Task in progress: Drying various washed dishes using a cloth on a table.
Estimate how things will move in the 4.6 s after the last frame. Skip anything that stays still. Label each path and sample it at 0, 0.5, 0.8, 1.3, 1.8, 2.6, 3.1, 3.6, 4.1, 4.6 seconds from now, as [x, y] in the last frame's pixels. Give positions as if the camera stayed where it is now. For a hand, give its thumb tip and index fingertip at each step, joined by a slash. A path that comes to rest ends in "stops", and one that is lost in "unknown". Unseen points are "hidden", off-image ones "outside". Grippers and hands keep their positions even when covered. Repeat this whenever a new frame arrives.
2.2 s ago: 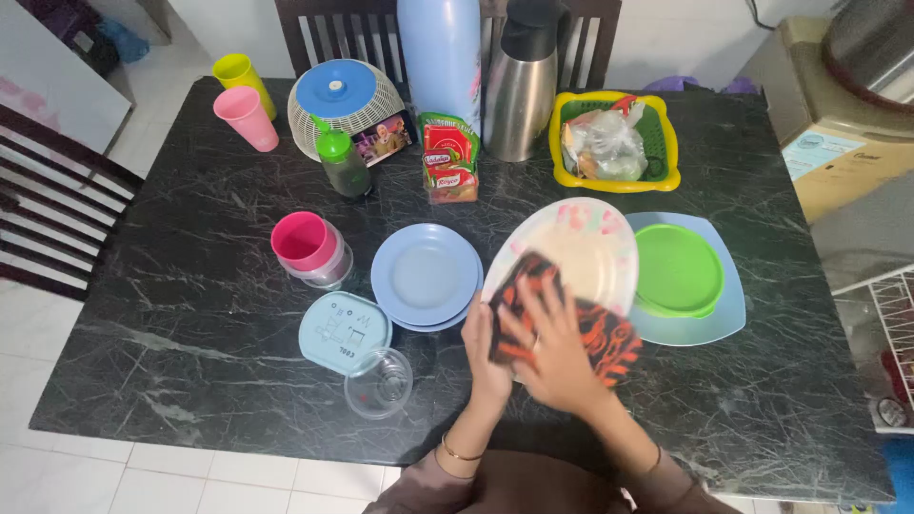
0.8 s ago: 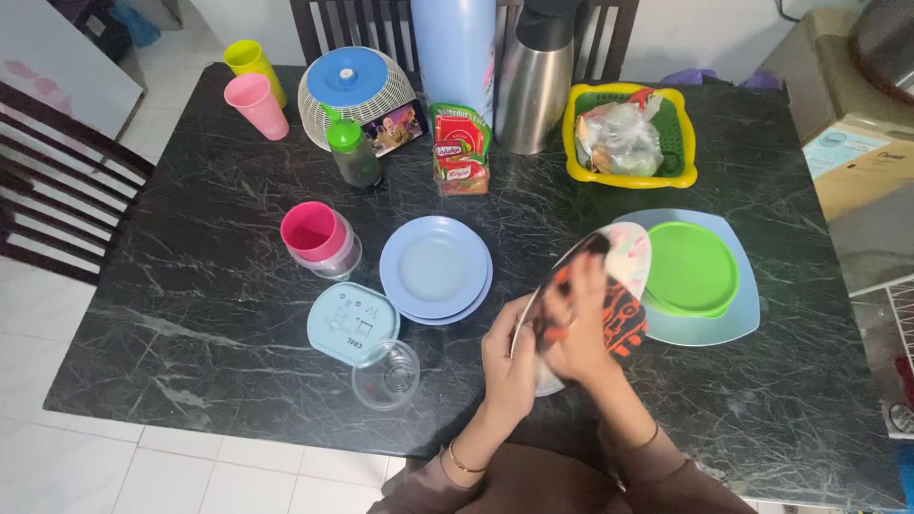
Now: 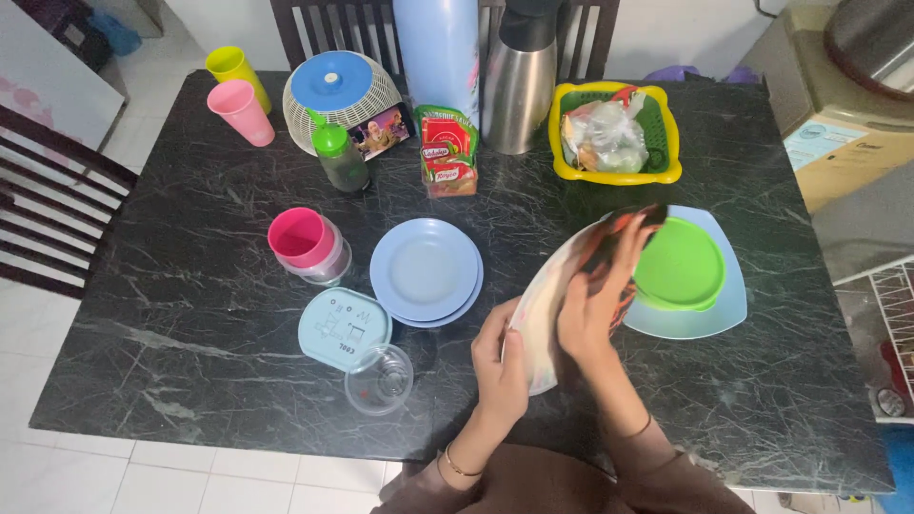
white floral-rimmed plate: [564, 293] [550, 300] [557, 294] [537, 291] [542, 297] [551, 272] [562, 275] [527, 276] [528, 272] [533, 282]
black and orange patterned cloth: [614, 261] [609, 257] [544, 321] [561, 289] [597, 263] [543, 314] [544, 332] [551, 335] [535, 335] [601, 258]
left hand: [511, 328]/[531, 306] [481, 325]/[514, 301] [487, 317]/[518, 300] [472, 316]/[497, 291] [468, 315]/[498, 292] [463, 313]/[481, 294] [463, 323]/[494, 293] [437, 314]/[465, 280] [443, 320]/[473, 289] [451, 331]/[471, 294]
right hand: [590, 270]/[635, 225] [567, 269]/[623, 215] [506, 367]/[513, 298] [534, 320]/[556, 262] [557, 276]/[568, 229] [496, 365]/[479, 316] [493, 385]/[477, 342] [520, 379]/[503, 330] [499, 388]/[502, 371] [562, 300]/[557, 249]

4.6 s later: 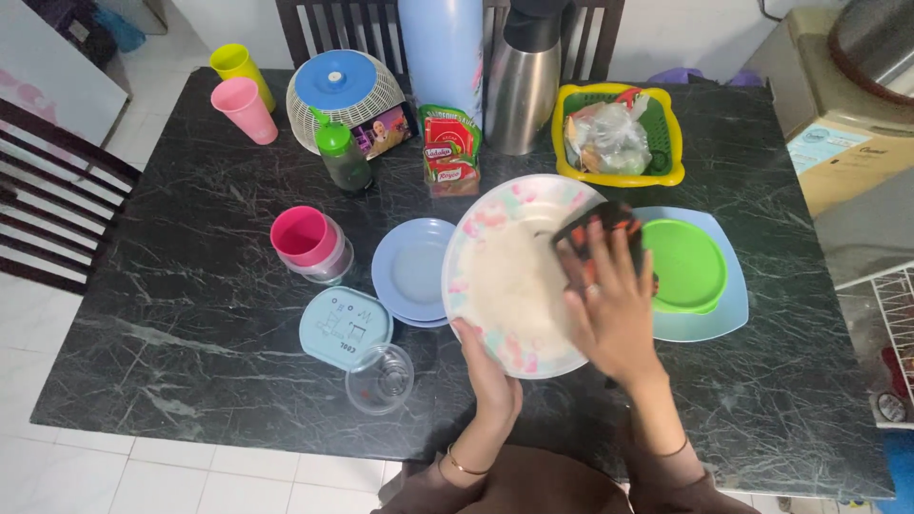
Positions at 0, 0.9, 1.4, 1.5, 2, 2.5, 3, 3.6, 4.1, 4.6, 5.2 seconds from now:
white floral-rimmed plate: [536, 277] [541, 278] [533, 274] [538, 275] [537, 276] [547, 280] [552, 285] [546, 283] [561, 299] [554, 284] [560, 287]
black and orange patterned cloth: [604, 253] [560, 303] [616, 279] [609, 290] [599, 254] [605, 247] [566, 287] [556, 295] [565, 308] [553, 307] [567, 282]
left hand: [453, 325]/[472, 288] [460, 321]/[486, 288] [451, 323]/[471, 285] [453, 321]/[473, 284] [455, 296]/[484, 299] [470, 299]/[505, 309] [470, 315]/[494, 327] [465, 315]/[484, 325] [471, 316]/[498, 312] [473, 310]/[502, 288] [468, 320]/[498, 317]
right hand: [565, 294]/[560, 244] [528, 345]/[514, 300] [586, 306]/[630, 258] [575, 323]/[589, 279] [562, 289]/[565, 238] [567, 280]/[564, 234] [520, 323]/[495, 285] [513, 337]/[494, 298] [488, 347]/[462, 306] [482, 345]/[454, 304] [497, 292]/[478, 241]

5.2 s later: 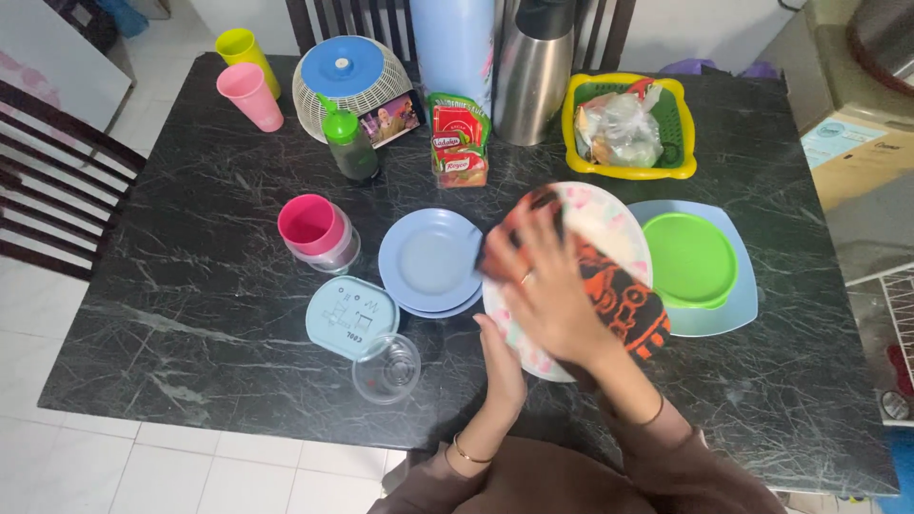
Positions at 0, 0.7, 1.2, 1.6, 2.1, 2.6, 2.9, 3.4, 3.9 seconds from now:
white floral-rimmed plate: [567, 281] [545, 273] [533, 253] [541, 262] [547, 265] [562, 275] [556, 278] [552, 277] [543, 263]
black and orange patterned cloth: [577, 277] [564, 301] [543, 318] [604, 239] [560, 276] [578, 275] [587, 252] [606, 226] [557, 324]
left hand: [475, 314]/[504, 311] [428, 304]/[471, 269] [436, 297]/[480, 268] [456, 296]/[487, 272] [470, 294]/[502, 285] [474, 315]/[506, 298] [473, 312]/[513, 296] [477, 290]/[509, 296] [452, 297]/[483, 290]
right hand: [505, 286]/[487, 235] [517, 342]/[492, 296] [500, 375]/[480, 333] [571, 272]/[560, 225] [517, 283]/[532, 222] [521, 276]/[520, 222] [539, 257]/[546, 205] [570, 229]/[576, 179] [501, 358]/[489, 318]

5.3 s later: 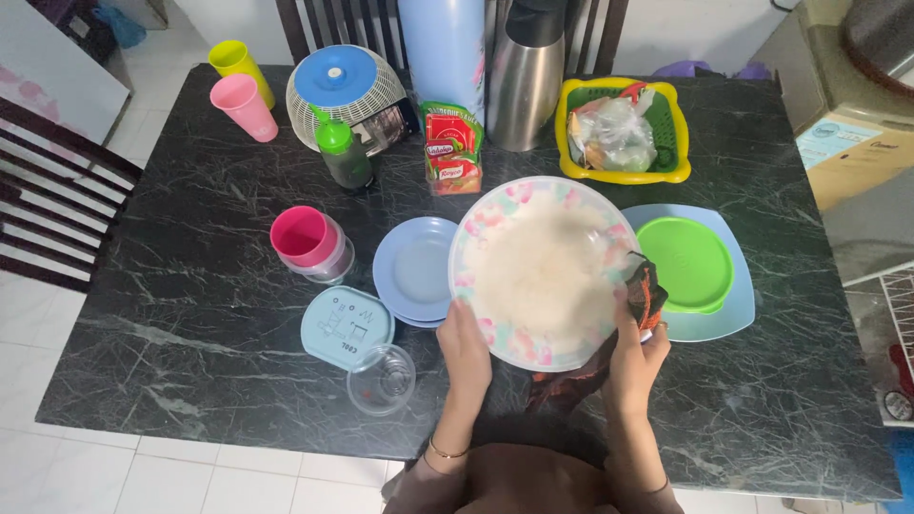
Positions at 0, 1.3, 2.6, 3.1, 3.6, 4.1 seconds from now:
white floral-rimmed plate: [544, 273] [585, 245] [561, 228] [815, 380] stops
black and orange patterned cloth: [617, 328] [621, 328] [620, 306] [650, 311] [659, 325] [617, 346]
left hand: [454, 304]/[481, 325] [506, 254]/[520, 256] [492, 245]/[482, 232] [518, 251]/[505, 221] [530, 274]/[523, 245] [490, 292]/[481, 266]
right hand: [621, 298]/[623, 296] [650, 279]/[662, 272] [641, 276]/[660, 268] [661, 285]/[682, 270] [665, 298]/[685, 286] [622, 308]/[636, 299]

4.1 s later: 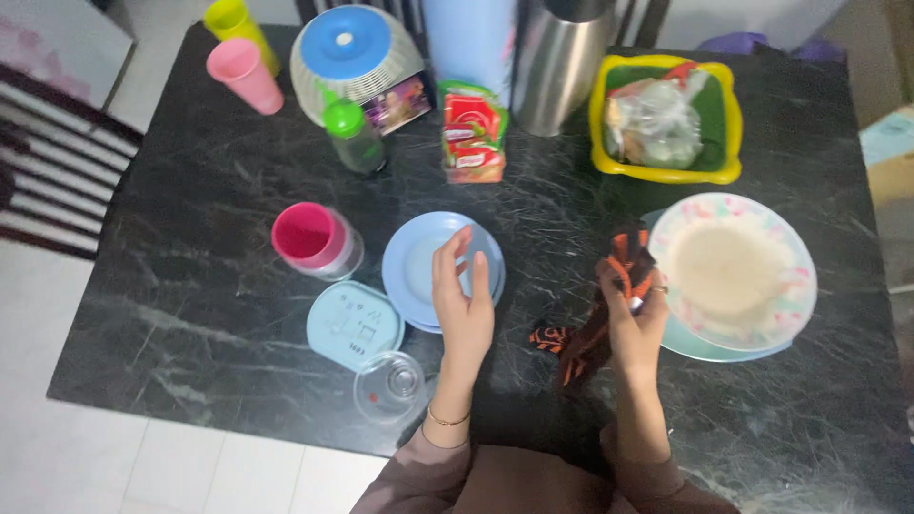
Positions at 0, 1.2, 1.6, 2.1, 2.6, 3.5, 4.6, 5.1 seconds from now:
black and orange patterned cloth: [607, 307] [573, 276] [574, 271] [590, 271] [591, 292] [601, 296] [586, 291] [557, 268]
small round light blue plate: [441, 270] [519, 249] [525, 247] [527, 249] [524, 271] [536, 284] [553, 290] [542, 287]
left hand: [478, 255]/[468, 229] [507, 259]/[467, 229] [504, 259]/[463, 228] [500, 256]/[457, 222] [496, 286]/[453, 242] [467, 267]/[470, 253] [500, 275]/[511, 252] [487, 281]/[496, 254]
right hand: [611, 269]/[625, 259] [565, 262]/[596, 232] [573, 262]/[595, 226] [583, 272]/[608, 255] [584, 289]/[602, 274] [598, 297]/[609, 283] [520, 297]/[510, 254] [545, 278]/[525, 254]

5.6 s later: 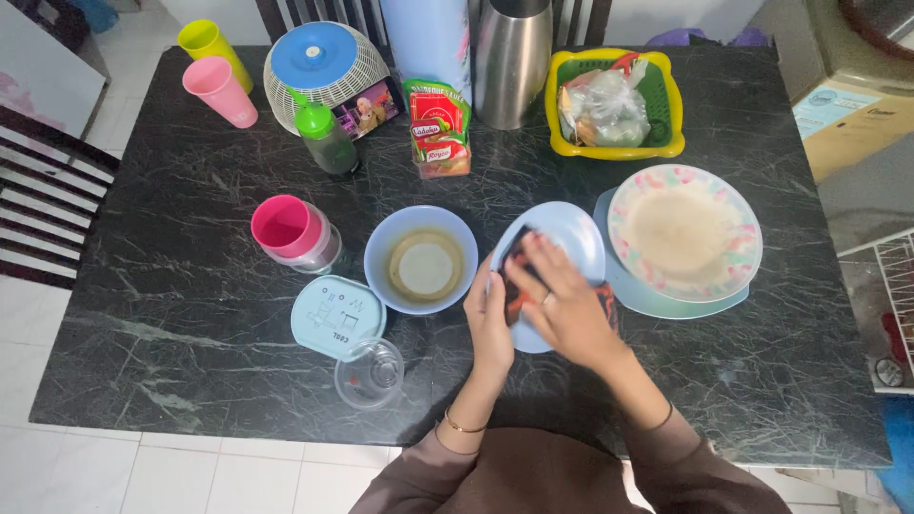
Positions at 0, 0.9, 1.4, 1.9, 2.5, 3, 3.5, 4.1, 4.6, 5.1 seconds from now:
black and orange patterned cloth: [550, 286] [569, 304] [583, 290] [591, 265] [582, 258] [556, 272] [582, 270] [561, 284] [555, 256] [559, 242]
small round light blue plate: [548, 277] [541, 270] [548, 271] [549, 272] [559, 275] [547, 268] [565, 282] [559, 279] [529, 271] [529, 274]
left hand: [491, 271]/[502, 247] [451, 257]/[485, 249] [458, 266]/[483, 245] [471, 264]/[492, 246] [483, 267]/[499, 246] [472, 273]/[496, 248] [483, 276]/[513, 259] [463, 286]/[495, 270] [470, 276]/[485, 251] [469, 279]/[485, 254]
right hand: [521, 302]/[504, 264] [493, 331]/[478, 291] [487, 309]/[468, 257] [519, 269]/[499, 220] [526, 267]/[507, 222] [520, 297]/[501, 254] [519, 281]/[507, 231] [494, 301]/[484, 248] [533, 275]/[558, 223] [549, 243]/[554, 191]

